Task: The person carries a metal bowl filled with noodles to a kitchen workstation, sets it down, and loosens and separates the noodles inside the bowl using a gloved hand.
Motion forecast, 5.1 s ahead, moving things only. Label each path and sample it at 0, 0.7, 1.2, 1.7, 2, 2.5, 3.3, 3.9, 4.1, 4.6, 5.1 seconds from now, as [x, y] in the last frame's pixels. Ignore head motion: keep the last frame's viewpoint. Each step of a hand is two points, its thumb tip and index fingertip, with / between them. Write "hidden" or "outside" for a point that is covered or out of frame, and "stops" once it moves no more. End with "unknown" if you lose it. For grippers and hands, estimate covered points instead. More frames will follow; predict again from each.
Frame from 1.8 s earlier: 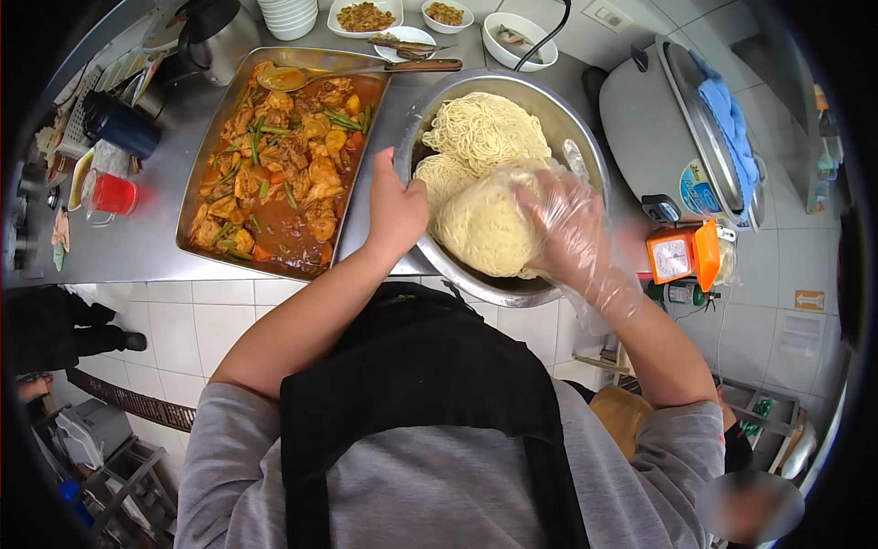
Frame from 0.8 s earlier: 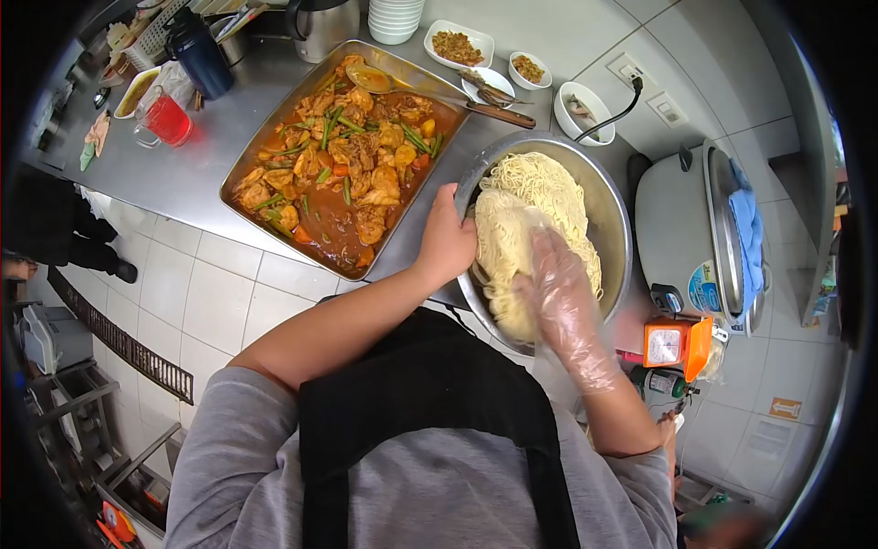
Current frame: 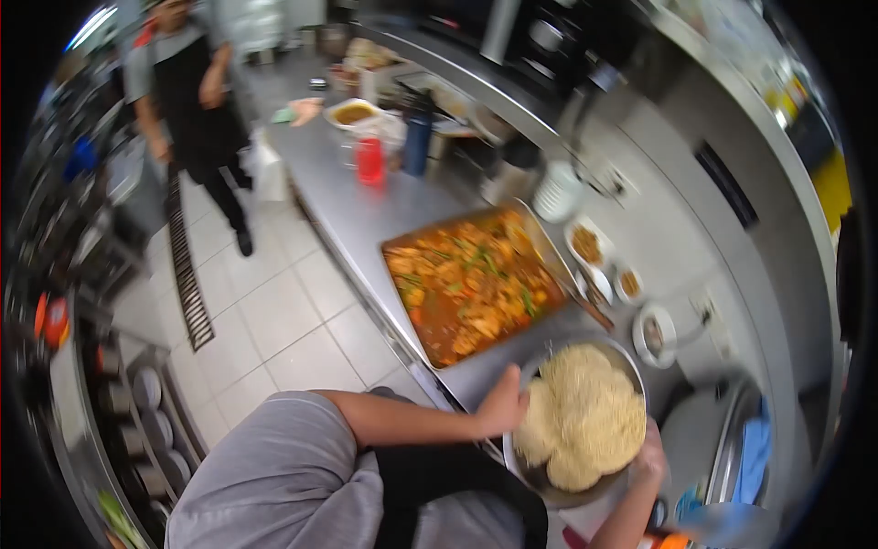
large metal bowl: [576, 419] [429, 465] [307, 476] [114, 349] [77, 302] [99, 197] [150, 119] [136, 109] [117, 114] [95, 150] [88, 135]
yellow noodles: [582, 414] [428, 466] [304, 479] [117, 359] [80, 309] [99, 204] [148, 123] [135, 111] [118, 116] [95, 152] [87, 134]

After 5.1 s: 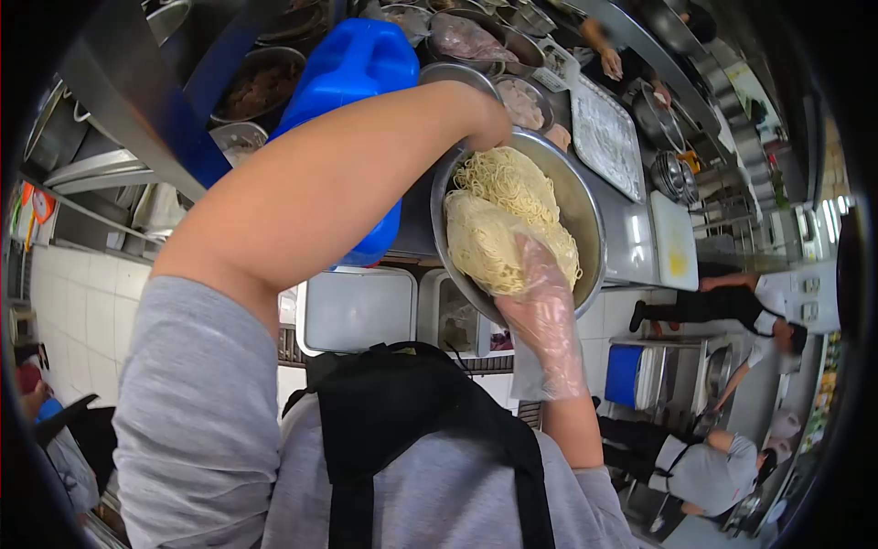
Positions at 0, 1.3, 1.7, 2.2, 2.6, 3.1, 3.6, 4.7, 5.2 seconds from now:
left hand: [494, 138]/[503, 134] [465, 163]/[483, 157] [467, 159]/[486, 152] [476, 164]/[497, 150] [474, 159]/[491, 140] [474, 159]/[494, 139] [474, 158]/[494, 136] stops
right hand: [503, 284]/[525, 236] [549, 226]/[561, 191] [552, 230]/[554, 184] [564, 221]/[563, 183] [579, 215]/[576, 187] [592, 209]/[591, 187] [569, 221]/[576, 202] [495, 253]/[520, 184] [528, 222]/[541, 175]

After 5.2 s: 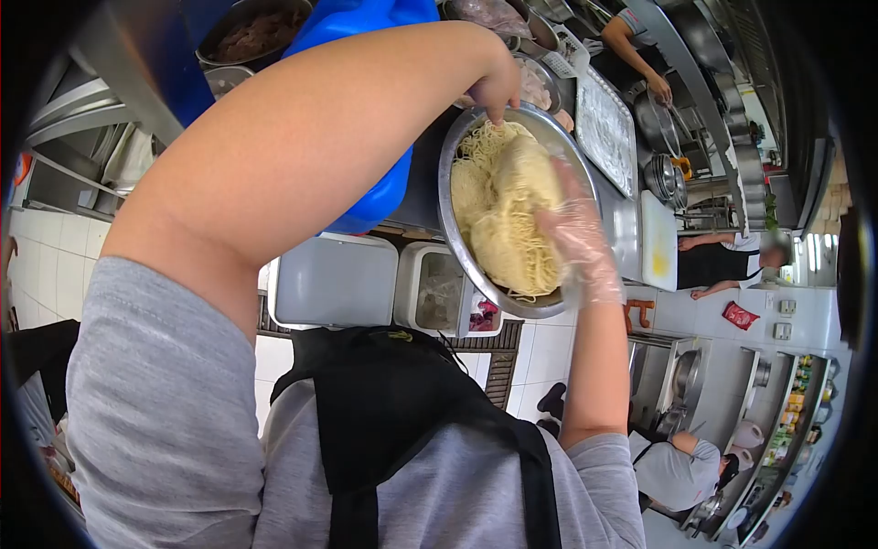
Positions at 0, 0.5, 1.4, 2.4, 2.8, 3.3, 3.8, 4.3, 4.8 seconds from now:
large metal bowl: [520, 209] [521, 208] [523, 207] [545, 195] stops
yellow noodles: [510, 209] [506, 208] [512, 202] [536, 193] stops
left hand: [494, 127]/[512, 104] [492, 125]/[511, 103] [452, 167]/[452, 148] [485, 150]/[500, 138] [477, 121]/[488, 109] [479, 108]/[489, 98] [567, 101]/[595, 74] [619, 169]/[608, 165] [635, 178]/[628, 165]
right hand: [536, 204]/[555, 158] [538, 196]/[563, 153] [541, 191]/[567, 144] [541, 186]/[552, 139] [539, 84]/[551, 87] [552, 78]/[555, 79] [614, 110]/[616, 109] [646, 205]/[644, 189] [604, 233]/[624, 193]

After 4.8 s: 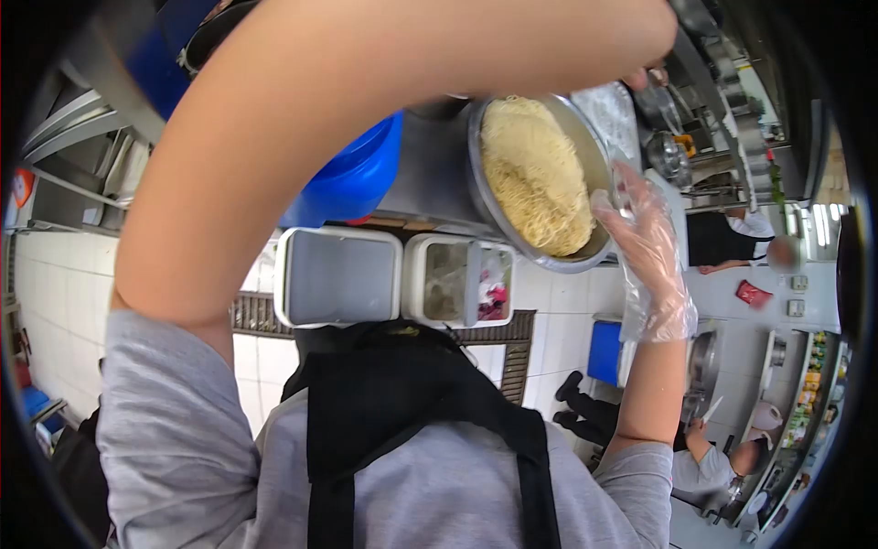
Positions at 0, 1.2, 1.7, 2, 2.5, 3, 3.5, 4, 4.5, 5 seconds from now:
left hand: [615, 124]/[608, 115] [309, 273]/[309, 243] [299, 297]/[289, 264] [291, 301]/[277, 275] [269, 288]/[276, 286] [287, 307]/[264, 301] [259, 401]/[253, 388] [201, 284]/[265, 278] [325, 362]/[322, 342] [538, 94]/[529, 73]
right hand: [601, 203]/[619, 161] [528, 180]/[549, 138] [527, 180]/[551, 138] [527, 179]/[548, 138] [525, 179]/[546, 138] [525, 179]/[545, 139] [524, 179]/[543, 139] [524, 178]/[546, 138] [543, 165]/[563, 133] [546, 171]/[563, 134]

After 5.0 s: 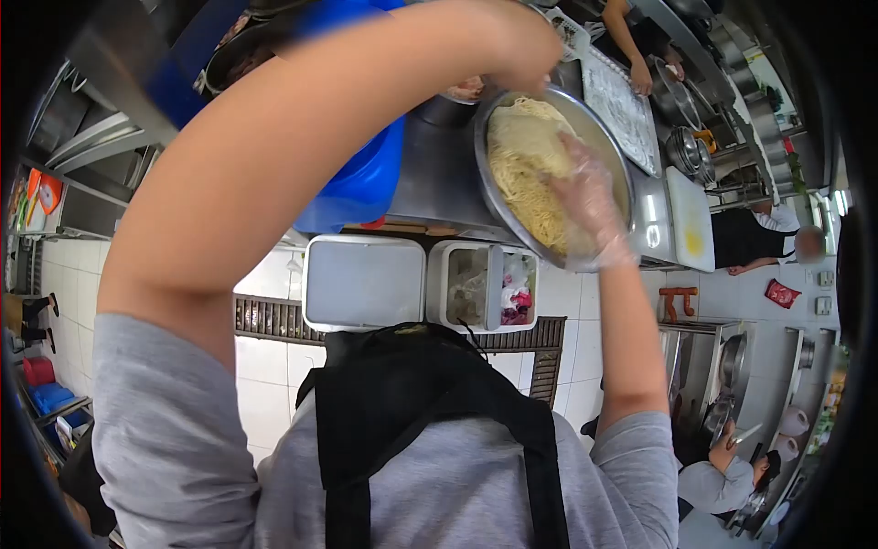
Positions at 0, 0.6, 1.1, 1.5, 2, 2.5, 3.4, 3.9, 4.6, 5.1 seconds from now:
left hand: [523, 92]/[516, 73] [479, 116]/[475, 109] [502, 116]/[493, 120] [490, 123]/[470, 131] [497, 95]/[483, 85] [492, 92]/[479, 77] [498, 94]/[483, 78] [498, 92]/[480, 78] [492, 89]/[476, 79] [500, 95]/[468, 85]
right hand: [552, 170]/[567, 132] [566, 171]/[579, 152] [555, 138]/[572, 112] [514, 176]/[537, 119] [523, 182]/[530, 127] [616, 152]/[634, 134] [553, 195]/[556, 152] [596, 173]/[611, 166] [568, 172]/[574, 154] [552, 178]/[565, 144]

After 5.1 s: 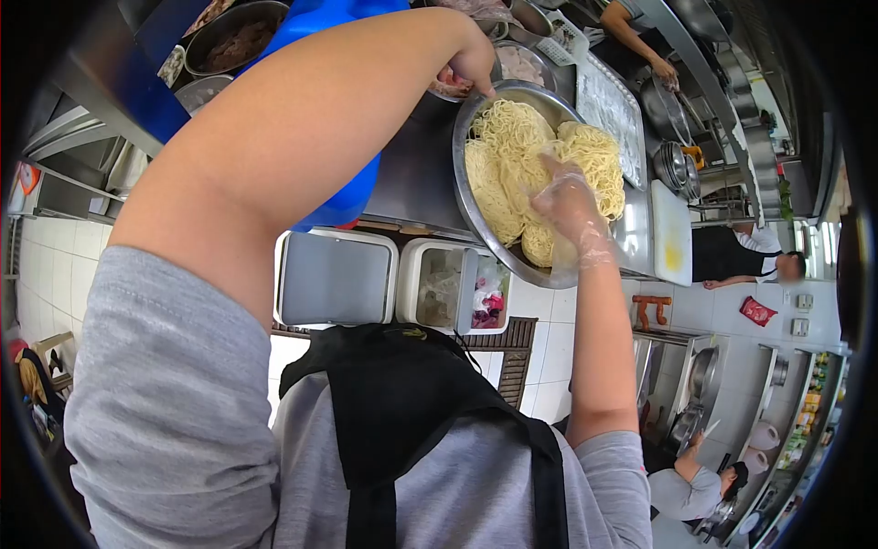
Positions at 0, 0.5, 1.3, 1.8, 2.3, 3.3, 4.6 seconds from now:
left hand: [491, 97]/[458, 83] [481, 86]/[463, 65] [492, 100]/[480, 78] stops
right hand: [536, 187]/[554, 153] [545, 192]/[548, 161] [597, 151]/[609, 136] [592, 160]/[602, 139] [578, 155]/[585, 142] [621, 159]/[625, 143] [588, 198]/[599, 178]

